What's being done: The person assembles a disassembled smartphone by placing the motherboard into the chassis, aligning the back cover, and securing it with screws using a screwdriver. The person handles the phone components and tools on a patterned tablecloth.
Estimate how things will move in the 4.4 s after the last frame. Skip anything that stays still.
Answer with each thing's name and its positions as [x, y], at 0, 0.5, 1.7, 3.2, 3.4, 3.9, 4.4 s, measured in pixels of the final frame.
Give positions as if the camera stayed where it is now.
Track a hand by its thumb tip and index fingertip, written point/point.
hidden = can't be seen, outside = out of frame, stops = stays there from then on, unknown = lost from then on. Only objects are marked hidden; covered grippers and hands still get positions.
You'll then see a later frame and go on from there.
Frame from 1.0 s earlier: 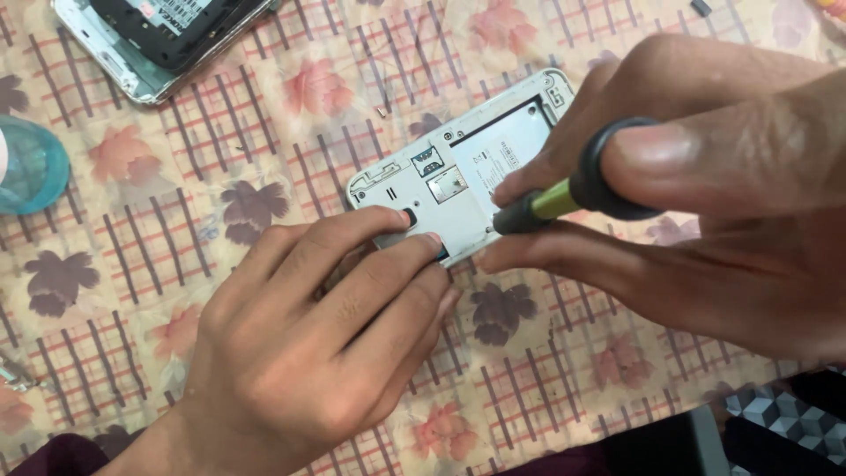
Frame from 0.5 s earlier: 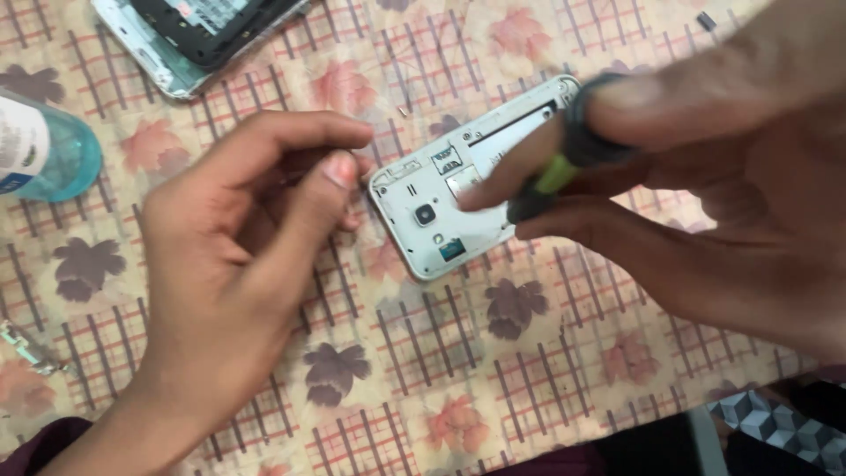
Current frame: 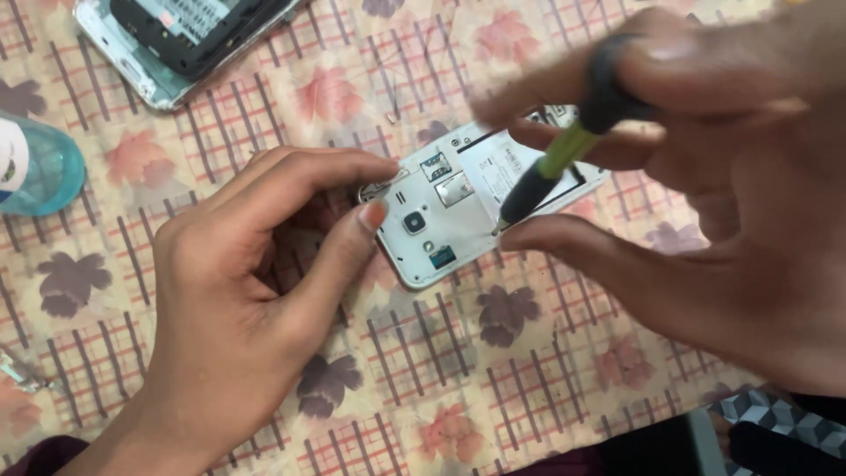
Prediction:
green and black screwdriver: [563, 151] [543, 229] [583, 112] outside [500, 18] [521, 1] [531, 34]
left hand: [369, 215]/[382, 173] [353, 207]/[372, 179] [368, 202]/[393, 178] [383, 248]/[407, 220] [383, 251]/[408, 224] [385, 245]/[408, 218] [443, 271]/[450, 249]
right hand: [588, 247]/[604, 155] [518, 226]/[516, 155] [550, 144]/[560, 137] [482, 86]/[477, 23] [523, 129]/[543, 39] [510, 110]/[494, 26] [498, 91]/outside

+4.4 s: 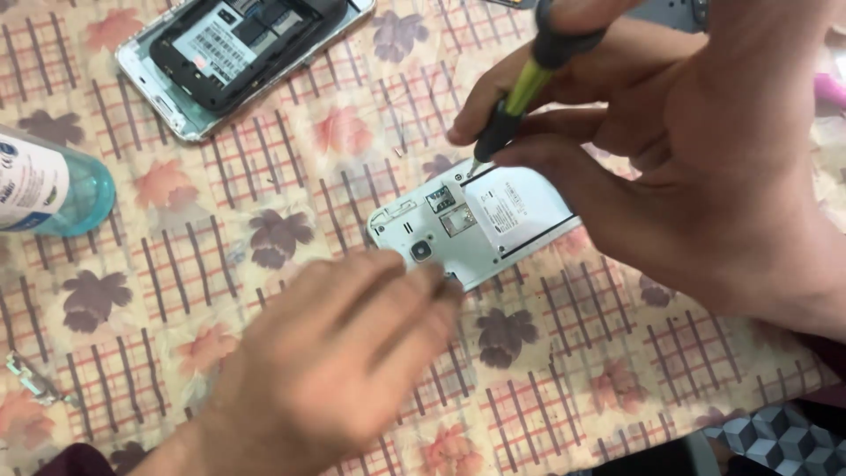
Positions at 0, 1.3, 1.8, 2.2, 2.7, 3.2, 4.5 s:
green and black screwdriver: [525, 89] [506, 87] [509, 62] [513, 53] [535, 54] [583, 59] [529, 266]
left hand: [444, 297]/[450, 276] [462, 398]/[469, 353] unknown
right hand: [496, 135]/[487, 25] [539, 157]/[603, 23] [493, 157]/outside [480, 120]/outside [540, 162]/[559, 53] [517, 183]/[507, 144] [530, 307]/[486, 275]

